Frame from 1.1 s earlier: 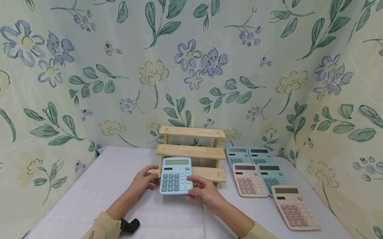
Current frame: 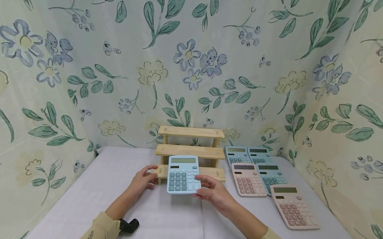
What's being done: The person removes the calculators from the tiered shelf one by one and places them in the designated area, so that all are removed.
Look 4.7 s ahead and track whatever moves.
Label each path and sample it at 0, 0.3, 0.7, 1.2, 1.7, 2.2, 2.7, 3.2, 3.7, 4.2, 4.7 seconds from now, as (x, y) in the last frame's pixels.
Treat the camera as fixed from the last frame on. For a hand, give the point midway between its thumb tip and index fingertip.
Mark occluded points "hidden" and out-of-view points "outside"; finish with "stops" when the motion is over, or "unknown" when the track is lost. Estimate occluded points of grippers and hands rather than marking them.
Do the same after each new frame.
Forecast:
light blue calculator: (184, 175) (187, 176) (195, 178) (205, 181) (213, 184) (223, 187) (232, 191) (243, 197) (253, 203) (261, 207) (264, 207)
right hand: (199, 184) (202, 186) (210, 188) (220, 191) (230, 194) (240, 198) (250, 202) (261, 210) (271, 216) (280, 220) (282, 221)

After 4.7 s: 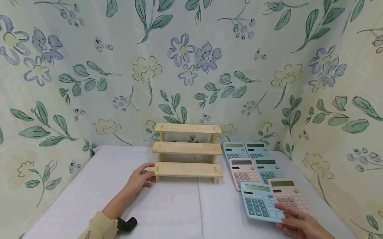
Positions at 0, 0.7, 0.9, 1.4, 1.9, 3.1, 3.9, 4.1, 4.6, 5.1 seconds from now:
right hand: (280, 214) (281, 217) (282, 219) (286, 222) (285, 224) (302, 215) (320, 210) (319, 211) (314, 212) (312, 209)

